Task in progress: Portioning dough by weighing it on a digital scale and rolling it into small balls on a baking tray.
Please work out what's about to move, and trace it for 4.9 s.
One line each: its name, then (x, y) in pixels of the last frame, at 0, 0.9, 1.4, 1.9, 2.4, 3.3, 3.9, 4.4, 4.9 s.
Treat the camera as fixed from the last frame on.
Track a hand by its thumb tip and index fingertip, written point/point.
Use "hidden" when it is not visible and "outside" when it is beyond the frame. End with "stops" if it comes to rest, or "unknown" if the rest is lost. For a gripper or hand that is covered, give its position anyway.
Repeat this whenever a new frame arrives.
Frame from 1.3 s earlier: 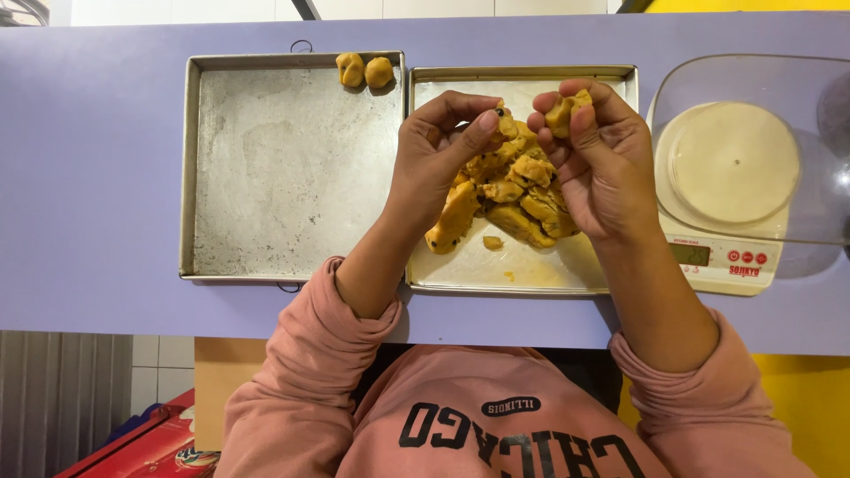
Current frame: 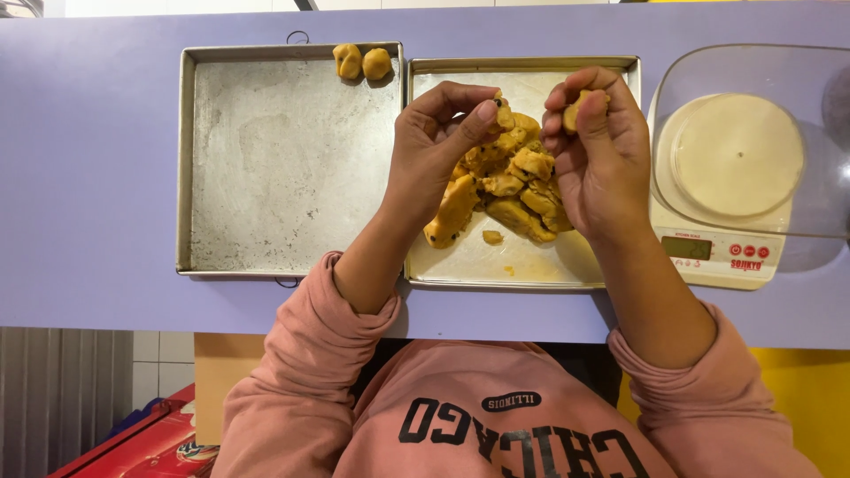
larger lump of yellow dough: (582, 112) (561, 116) (809, 106) (768, 147) stops
small dough piece with chocolate chip: (503, 114) (502, 115) (499, 119) (504, 122) (509, 126) (692, 88) (747, 189) stops
left hand: (492, 112)/(495, 98) (490, 112)/(494, 101) (486, 112)/(492, 101) (492, 116)/(496, 104) (498, 120)/(498, 105) (498, 125)/(495, 119) stops
right hand: (588, 95)/(572, 94) (572, 103)/(566, 92) (791, 105)/(844, 61) (714, 99)/(716, 75) (511, 134)/(494, 90) (671, 96)/(685, 75) (488, 142)/(496, 93) (502, 120)/(501, 101) unknown

